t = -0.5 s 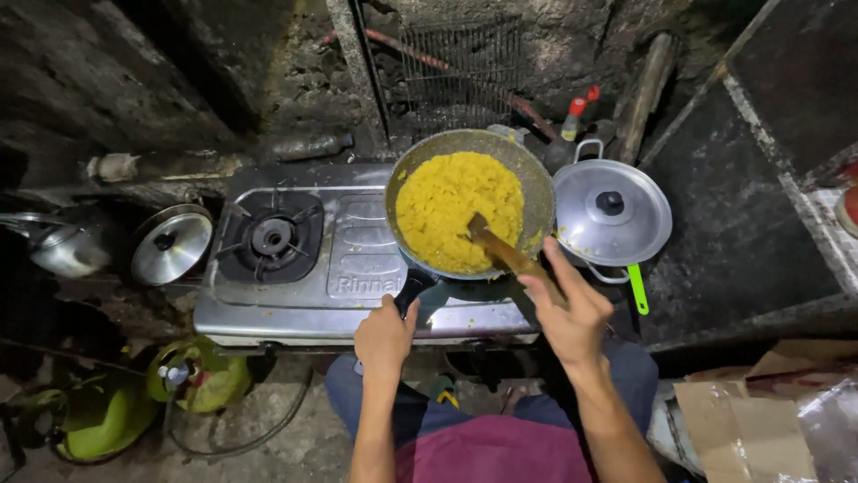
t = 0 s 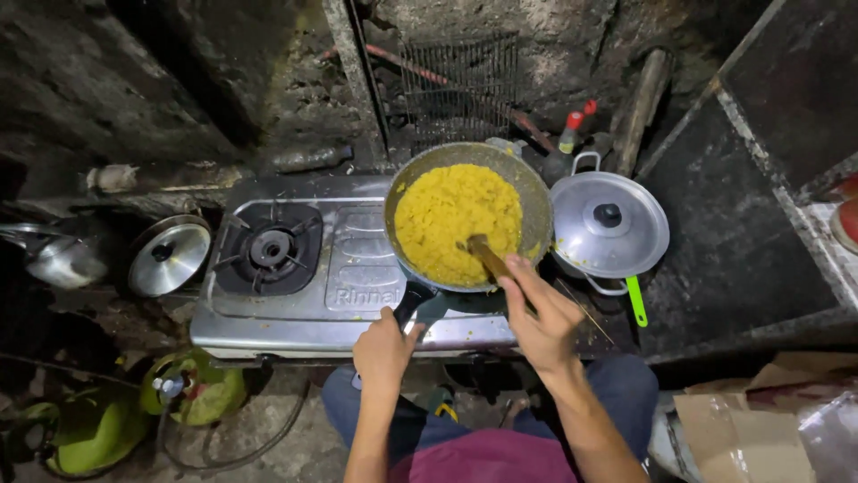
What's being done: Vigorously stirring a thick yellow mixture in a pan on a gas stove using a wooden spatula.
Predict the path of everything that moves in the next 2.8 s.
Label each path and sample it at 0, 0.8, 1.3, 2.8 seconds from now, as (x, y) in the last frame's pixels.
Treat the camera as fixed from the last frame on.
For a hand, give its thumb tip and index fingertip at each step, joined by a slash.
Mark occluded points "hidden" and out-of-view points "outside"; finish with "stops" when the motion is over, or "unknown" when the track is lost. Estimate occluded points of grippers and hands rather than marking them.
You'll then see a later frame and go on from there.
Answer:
wooden spatula: (497, 268) (500, 283) (470, 271) (491, 262)
right hand: (504, 281)/(508, 265) (531, 280)/(529, 265) (486, 297)/(481, 286) (518, 266)/(520, 248)

